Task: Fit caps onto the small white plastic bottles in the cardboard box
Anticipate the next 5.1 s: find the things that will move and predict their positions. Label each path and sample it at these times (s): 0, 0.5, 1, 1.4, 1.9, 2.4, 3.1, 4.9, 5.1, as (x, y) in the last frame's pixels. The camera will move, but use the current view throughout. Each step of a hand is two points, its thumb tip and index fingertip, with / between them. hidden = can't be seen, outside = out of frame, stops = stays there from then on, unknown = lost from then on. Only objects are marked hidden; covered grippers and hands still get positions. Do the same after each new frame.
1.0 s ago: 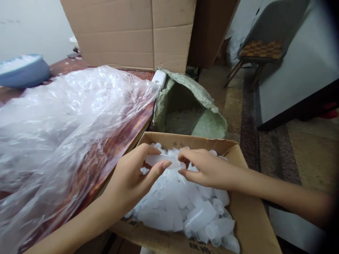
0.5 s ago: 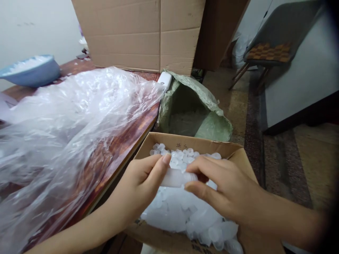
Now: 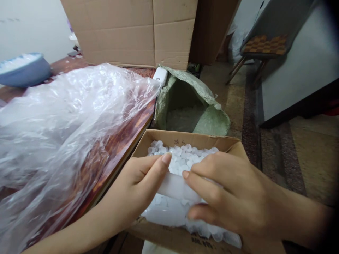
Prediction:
small white plastic bottle: (174, 186) (180, 116) hidden hidden hidden hidden hidden hidden hidden
small white plastic bottle: hidden hidden hidden (172, 183) (178, 193) (178, 119) hidden hidden hidden
small white plastic bottle: hidden hidden hidden hidden hidden hidden hidden (199, 201) (185, 112)
translucent bottle cap: hidden hidden hidden (187, 184) (197, 196) (197, 121) hidden hidden hidden
left hand: (170, 160)/(155, 189) (185, 203)/(181, 198) (169, 200)/(177, 196) (170, 171)/(172, 176) (175, 165)/(173, 190) (175, 143)/(165, 122) (173, 181)/(171, 173) (207, 209)/(185, 200) unknown
right hand: (193, 211)/(189, 176) (187, 149)/(185, 141) (189, 163)/(182, 160) (206, 193)/(186, 185) (212, 227)/(190, 180) (194, 140)/(198, 121) (192, 161)/(187, 157) (197, 175)/(216, 209) (197, 148)/(195, 138)

